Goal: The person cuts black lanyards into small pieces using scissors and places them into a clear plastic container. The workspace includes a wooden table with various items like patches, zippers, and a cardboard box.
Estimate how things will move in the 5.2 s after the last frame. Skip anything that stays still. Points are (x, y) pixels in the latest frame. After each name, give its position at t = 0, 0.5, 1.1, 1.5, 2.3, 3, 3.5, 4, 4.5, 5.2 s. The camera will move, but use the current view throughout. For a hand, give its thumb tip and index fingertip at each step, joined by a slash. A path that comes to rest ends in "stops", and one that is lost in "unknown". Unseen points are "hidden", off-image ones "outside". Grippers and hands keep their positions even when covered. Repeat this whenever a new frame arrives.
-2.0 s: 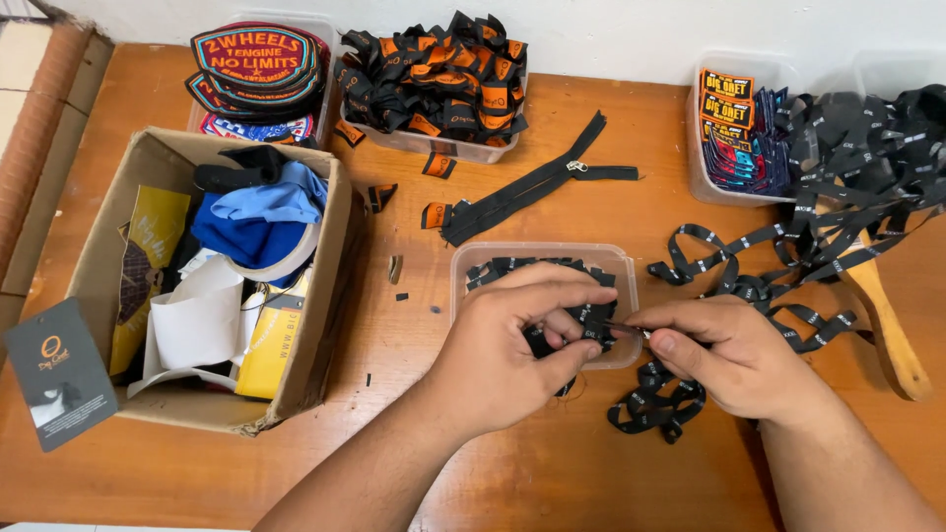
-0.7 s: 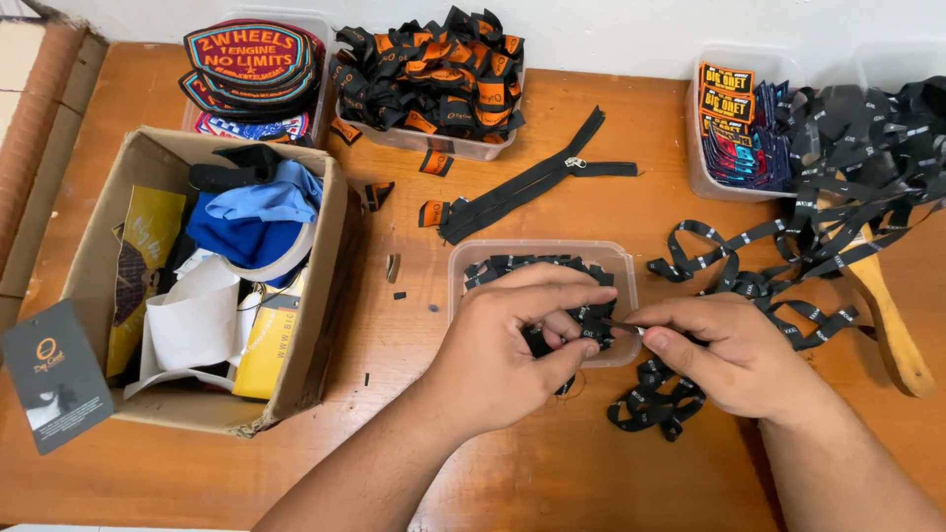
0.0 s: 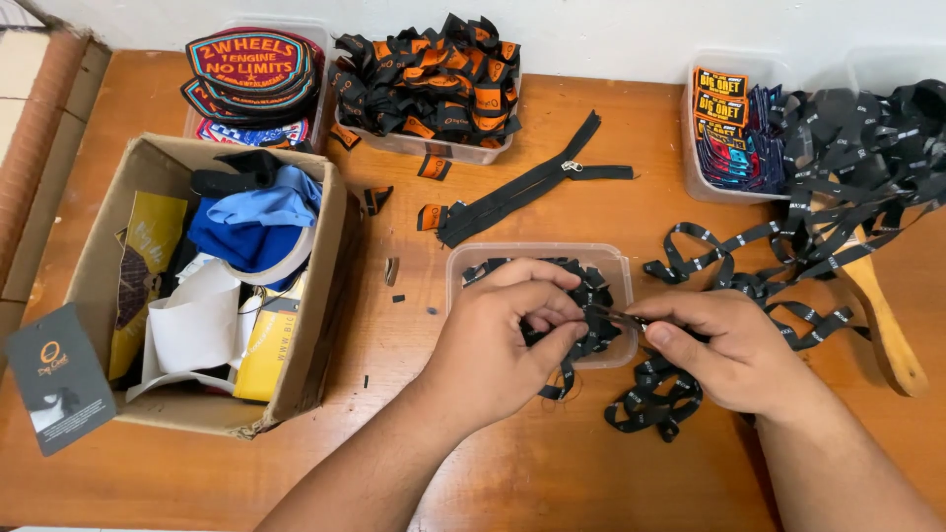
small black thread snips: (634, 321) (637, 314) (633, 323) (631, 328) (634, 338) (634, 340) (631, 337) (634, 328) (637, 318) (642, 312)
short black label ribbon strip: (569, 347) (558, 339) (580, 321) (571, 328) (581, 331) (582, 333) (583, 332) (570, 335) (563, 335) (576, 317)
left hand: (576, 327)/(581, 324) (582, 320)/(576, 321) (581, 327)/(591, 283) (584, 338)/(601, 305) (593, 357)/(614, 308) (596, 365)/(613, 309) (592, 362)/(613, 306) (576, 335)/(568, 311) (579, 327)/(570, 325) (585, 337)/(589, 287)
right hand: (651, 328)/(621, 316) (655, 321)/(625, 310) (650, 326)/(621, 325) (649, 334)/(622, 333) (651, 341)/(615, 339) (650, 347)/(615, 342) (647, 344)/(615, 339) (655, 333)/(621, 331) (656, 324)/(626, 318) (663, 317)/(629, 309)

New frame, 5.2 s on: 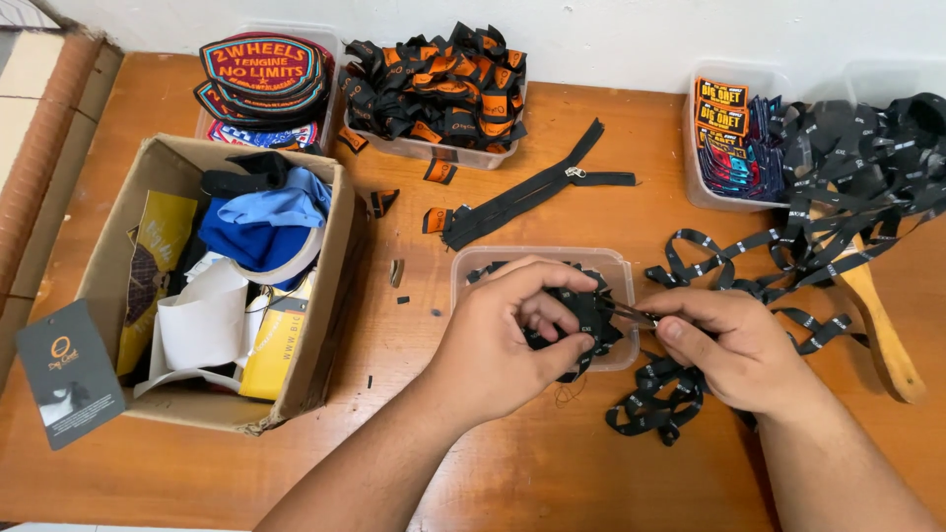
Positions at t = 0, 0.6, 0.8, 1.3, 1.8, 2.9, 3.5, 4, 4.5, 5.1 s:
small black thread snips: (645, 316) (643, 320) (640, 320) (636, 326) (634, 331) (631, 335) (636, 329) (639, 325) (645, 314) (649, 312)
short black label ribbon strip: (579, 319) (572, 320) (575, 320) (587, 324) (588, 332) (588, 338) (575, 329) (568, 334) (588, 325) (586, 317)
left hand: (588, 339)/(593, 290) (577, 322)/(588, 301) (577, 327)/(591, 302) (588, 339)/(607, 304) (591, 345)/(610, 317) (587, 348)/(615, 322) (574, 337)/(587, 292) (571, 334)/(569, 321) (585, 334)/(581, 320) (590, 341)/(601, 296)
right hand: (665, 321)/(631, 313) (660, 324)/(630, 317) (659, 325)/(628, 322) (652, 330)/(626, 329) (651, 332)/(622, 333) (647, 343)/(617, 334) (653, 333)/(622, 330) (656, 333)/(625, 325) (662, 321)/(636, 310) (666, 318)/(638, 308)

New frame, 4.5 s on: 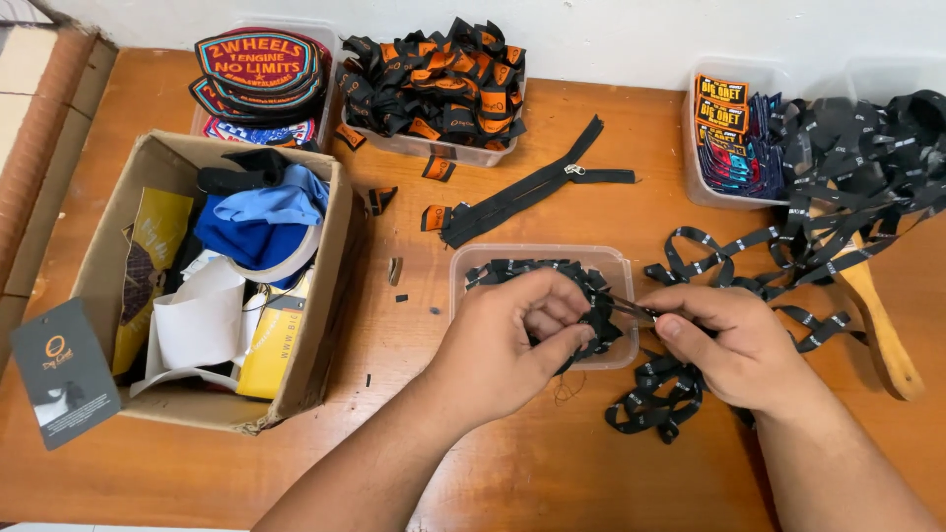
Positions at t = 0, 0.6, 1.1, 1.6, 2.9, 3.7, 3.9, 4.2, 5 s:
small black thread snips: (645, 312) (649, 310) (640, 325) (637, 326) (633, 331) (643, 321) (639, 321) (644, 319) (632, 331)
short black label ribbon strip: (588, 324) (586, 315) (581, 321) (585, 323) (585, 326) (560, 323) (567, 326) (570, 329) (584, 326)
left hand: (585, 333)/(581, 318) (590, 340)/(601, 294) (577, 337)/(607, 290) (580, 343)/(613, 294) (579, 351)/(617, 301) (568, 316)/(571, 317) (574, 314)/(580, 313) (584, 316)/(572, 320) (575, 346)/(611, 307)
right hand: (662, 319)/(636, 308) (666, 316)/(638, 306) (656, 327)/(630, 322) (654, 328)/(626, 328) (649, 339)/(622, 333) (660, 327)/(630, 319) (657, 328)/(627, 320) (663, 324)/(638, 317) (648, 336)/(621, 333)

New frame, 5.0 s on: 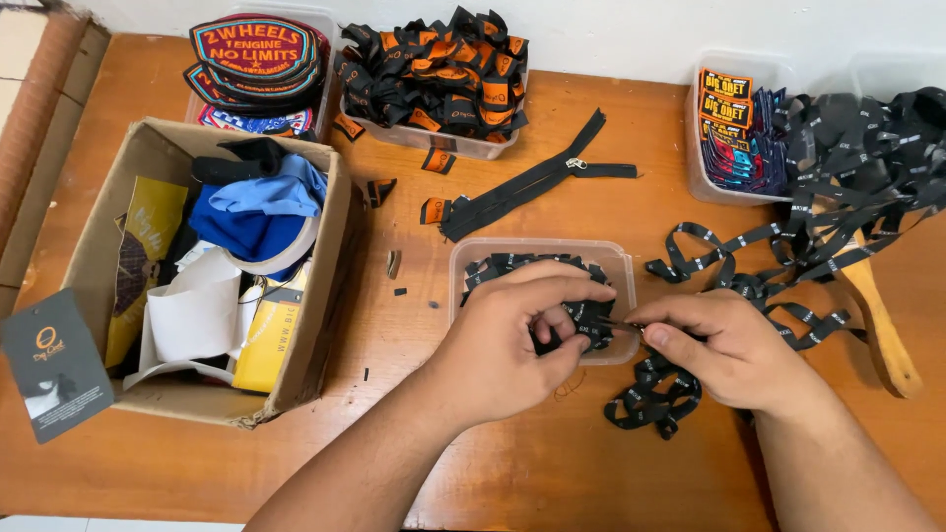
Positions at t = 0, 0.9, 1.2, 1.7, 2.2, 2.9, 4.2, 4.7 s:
short black label ribbon strip: (585, 321) (589, 324) (589, 324) (587, 326) (589, 325) (570, 316) (569, 302) (574, 307)
left hand: (576, 341)/(612, 302) (577, 349)/(617, 306) (576, 350)/(617, 304) (578, 352)/(620, 305) (578, 353)/(619, 301) (568, 319)/(580, 314) (573, 311)/(557, 296) (574, 314)/(584, 295)
right hand: (649, 332)/(622, 328) (650, 333)/(620, 329) (649, 334)/(618, 330) (645, 336)/(617, 332) (646, 336)/(620, 330) (656, 326)/(630, 316) (658, 318)/(634, 313) (647, 322)/(620, 314)

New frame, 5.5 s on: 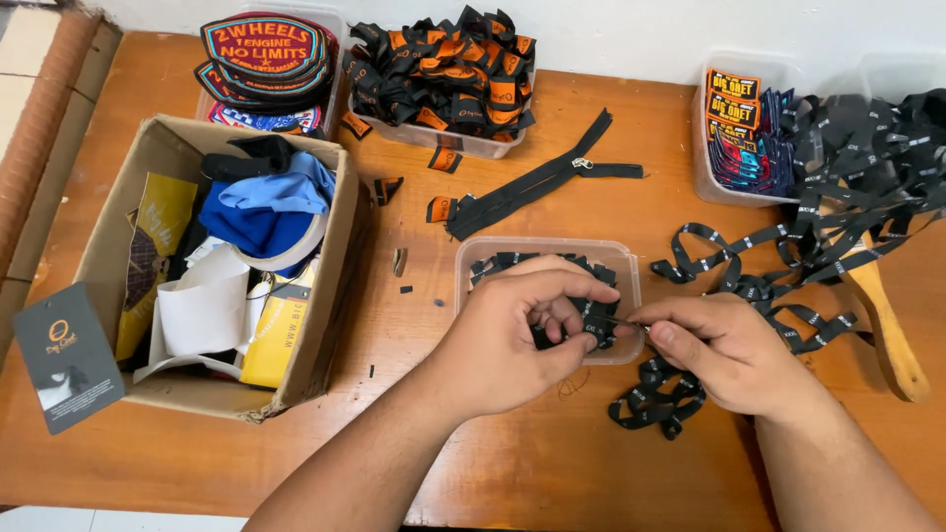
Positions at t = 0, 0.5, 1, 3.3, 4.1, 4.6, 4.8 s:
small black thread snips: (637, 325) (636, 327) (637, 327) (739, 357) (644, 352) (632, 354) (630, 356)
short black label ribbon strip: (594, 318) (595, 321) (595, 321) (565, 284) (560, 289) (589, 315) (590, 321)
left hand: (588, 339)/(616, 302) (588, 341)/(620, 305) (585, 341)/(621, 302) (574, 289)/(582, 274) (574, 295)/(551, 270) (597, 325)/(572, 293) (603, 329)/(575, 296)
right hand: (655, 326)/(621, 331) (652, 335)/(623, 331) (652, 334)/(627, 327) (763, 403)/(697, 403) (656, 374)/(617, 348) (638, 372)/(615, 374) (636, 371)/(616, 376)

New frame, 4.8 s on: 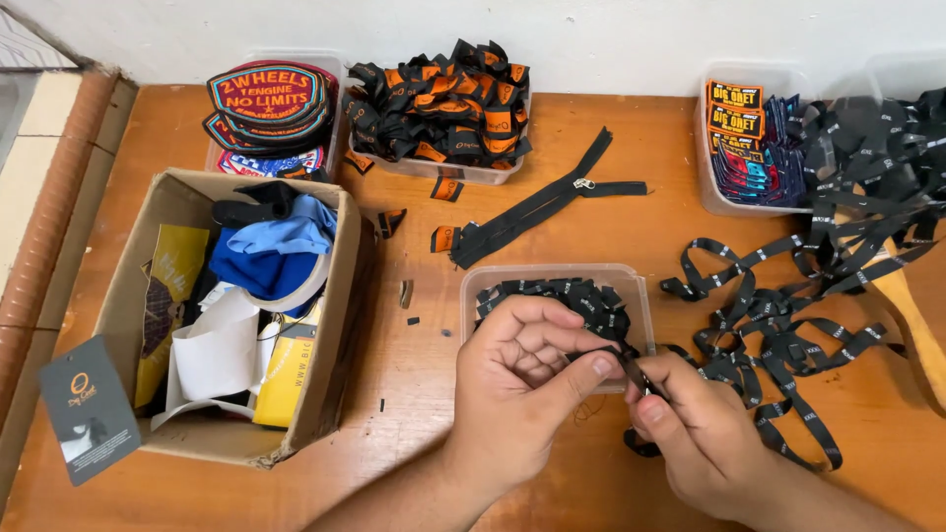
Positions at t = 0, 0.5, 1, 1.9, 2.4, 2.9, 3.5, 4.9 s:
short black label ribbon strip: (594, 352) (600, 355) (601, 358) (583, 371) (585, 374) (597, 366) stops
left hand: (608, 360)/(577, 327) (613, 362)/(581, 330) (615, 366)/(582, 332) (616, 373)/(587, 339) (620, 379)/(588, 342) (615, 374)/(585, 342) (621, 383)/(588, 345) (622, 382)/(590, 344)

